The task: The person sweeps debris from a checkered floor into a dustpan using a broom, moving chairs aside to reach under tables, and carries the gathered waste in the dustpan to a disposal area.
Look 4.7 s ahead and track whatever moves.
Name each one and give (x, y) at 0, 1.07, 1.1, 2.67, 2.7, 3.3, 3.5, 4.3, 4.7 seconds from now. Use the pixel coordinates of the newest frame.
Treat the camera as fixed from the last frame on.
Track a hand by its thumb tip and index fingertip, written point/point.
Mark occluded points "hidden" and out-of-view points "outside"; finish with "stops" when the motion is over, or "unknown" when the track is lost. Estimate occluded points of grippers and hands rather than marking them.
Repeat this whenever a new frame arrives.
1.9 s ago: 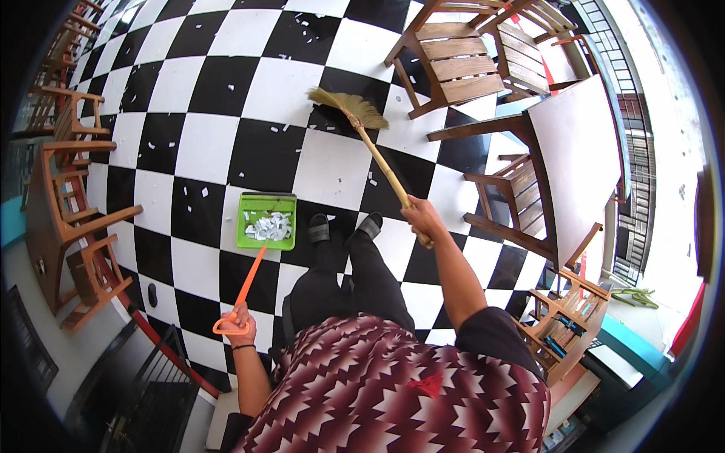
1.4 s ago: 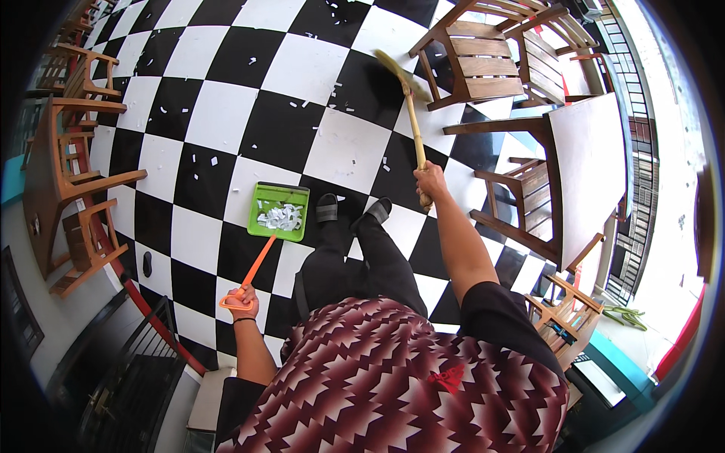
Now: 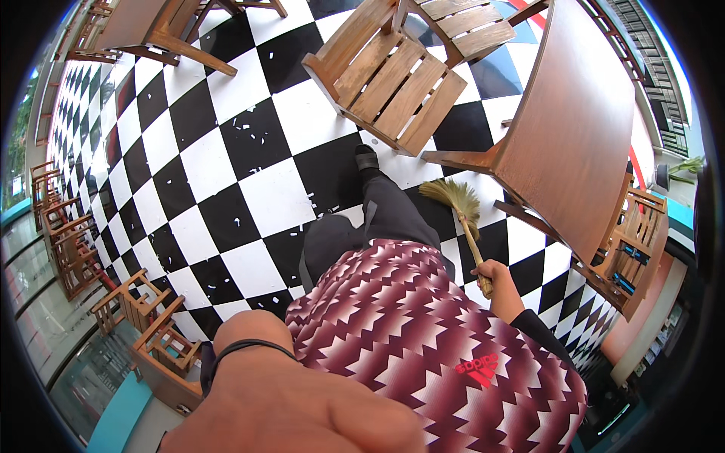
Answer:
straw broom with bamboo handle: (468, 232) (390, 221) (389, 224) (396, 234) (399, 230) (376, 241) (391, 237) (395, 197) (391, 169)
slatted wooden chair: (383, 82) (383, 82) (383, 82) (461, 83) (462, 79) (442, 82) (446, 84) (492, 103) (495, 93)
right hand: (474, 272)/(479, 277) (334, 262)/(334, 269) (330, 260)/(330, 268) (351, 273)/(350, 280) (352, 273)/(352, 281) (326, 266)/(325, 272) (340, 249)/(336, 255) (335, 201)/(329, 206) (321, 176)/(314, 173)

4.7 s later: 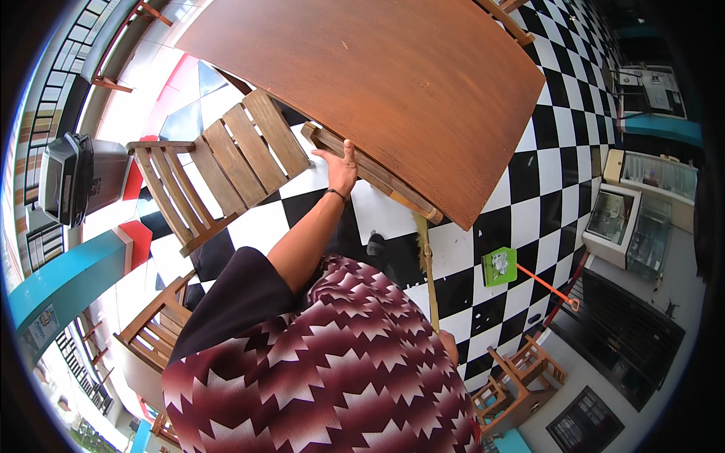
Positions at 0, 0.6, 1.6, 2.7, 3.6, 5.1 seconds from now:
straw broom with bamboo handle: (429, 272) (394, 286) (337, 312) (318, 254) (338, 273) (228, 241)
slatted wooden chair: (374, 176) (408, 156) stops
slatted wooden chair: (221, 170) (217, 167) (226, 167) (244, 93) (250, 92) (250, 92)
left hand: (348, 141)/(313, 151) (168, 181)/(171, 181) (196, 196)/(195, 199) (248, 77)/(246, 99) (145, 173)/(146, 174) (110, 183)/(111, 190)
right hand: (432, 333)/(429, 336) (385, 346)/(389, 350) (328, 359)/(330, 364) (260, 312)/(262, 316) (332, 312)/(333, 312) (220, 284)/(228, 287)

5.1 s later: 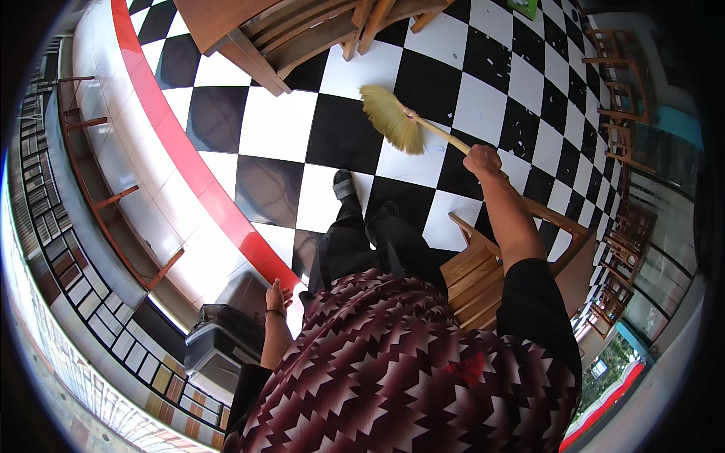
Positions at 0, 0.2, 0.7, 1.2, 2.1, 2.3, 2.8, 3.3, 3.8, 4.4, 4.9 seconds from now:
straw broom with bamboo handle: (433, 129) (484, 106) (489, 215) (436, 243) (518, 136) (487, 194) (455, 209) (536, 137) (503, 198) (462, 236) (488, 176)
left hand: (276, 277)/(283, 283) (250, 247)/(253, 252) (275, 186)/(271, 191) (296, 127)/(285, 131) (387, 23)/(371, 30) (449, 27)/(435, 25) (512, 17)/(503, 14) (486, 12)/(476, 8) (517, 50)/(507, 45) (468, 13)/(459, 9) (498, 45)/(489, 39)
right hand: (473, 158)/(477, 155) (503, 146)/(505, 147) (477, 279)/(471, 291) (426, 244)/(427, 248) (482, 168)/(477, 176) (449, 214)/(436, 222) (446, 188)/(439, 187) (516, 132)/(511, 132) (478, 191)/(466, 197) (441, 210)/(433, 222) (461, 157)/(456, 159)

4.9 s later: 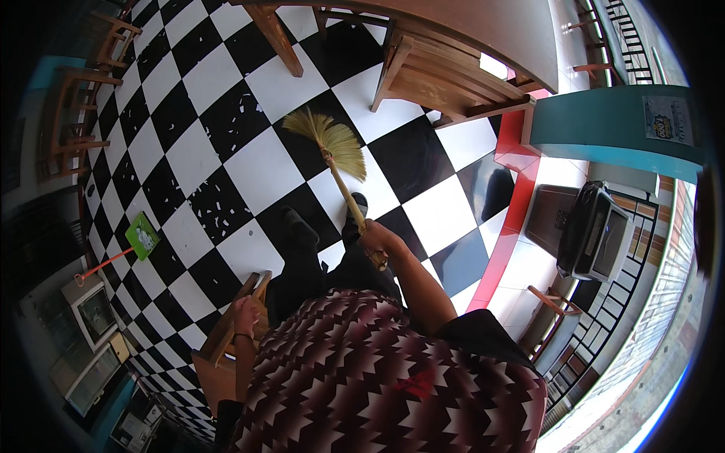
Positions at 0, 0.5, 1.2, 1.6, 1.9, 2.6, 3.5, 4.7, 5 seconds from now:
straw broom with bamboo handle: (339, 181) (301, 142) (208, 159) (166, 97) (220, 22) (167, 59) outside hidden hidden
left hand: (247, 295)/(249, 298) (255, 298)/(257, 298) (159, 248)/(165, 250) (192, 250)/(199, 256) (188, 240)/(197, 244) (183, 185)/(190, 192) (167, 31)/(169, 39) outside outside
right hand: (361, 237)/(362, 231) (359, 207)/(361, 182) (223, 187)/(227, 184) (191, 115)/(200, 109) (229, 50)/(240, 40) (181, 62)/(193, 59) outside unknown

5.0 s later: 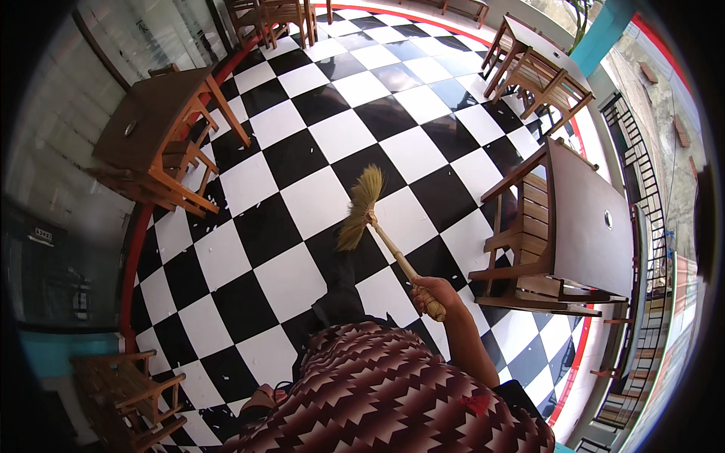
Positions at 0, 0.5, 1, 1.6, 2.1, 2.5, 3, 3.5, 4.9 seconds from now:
straw broom with bamboo handle: (384, 237) (428, 119) (467, 74) (459, 26) (453, 17) outside outside (491, 4) (524, 15)
left hand: (267, 383)/(279, 385) (323, 98)/(328, 102) (316, 126)/(318, 130) (373, 25)/(373, 28) (380, 23)/(376, 23) (389, 22)/(384, 29) outside outside outside
right hand: (415, 278)/(416, 284) (435, 149)/(435, 157) (461, 82)/(462, 86) (459, 30)/(459, 33) (450, 19)/(451, 21) (465, 3)/(466, 5) outside/(475, 1) (490, 5)/(491, 7) (520, 12)/(519, 13)

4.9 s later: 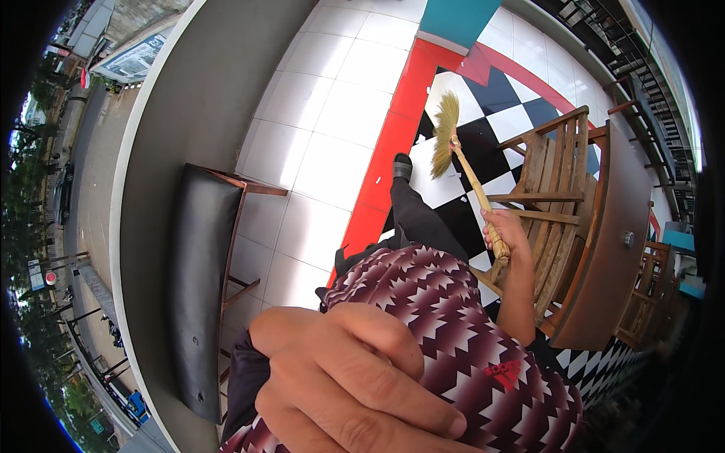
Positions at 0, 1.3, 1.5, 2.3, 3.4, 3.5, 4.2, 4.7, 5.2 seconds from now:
straw broom with bamboo handle: (467, 168) (435, 168) (436, 181) (334, 55) outside outside outside outside outside
right hand: (482, 210)/(486, 218) (435, 212)/(430, 228) (437, 219)/(430, 235) (348, 107)/(347, 124) outside outside outside outside outside

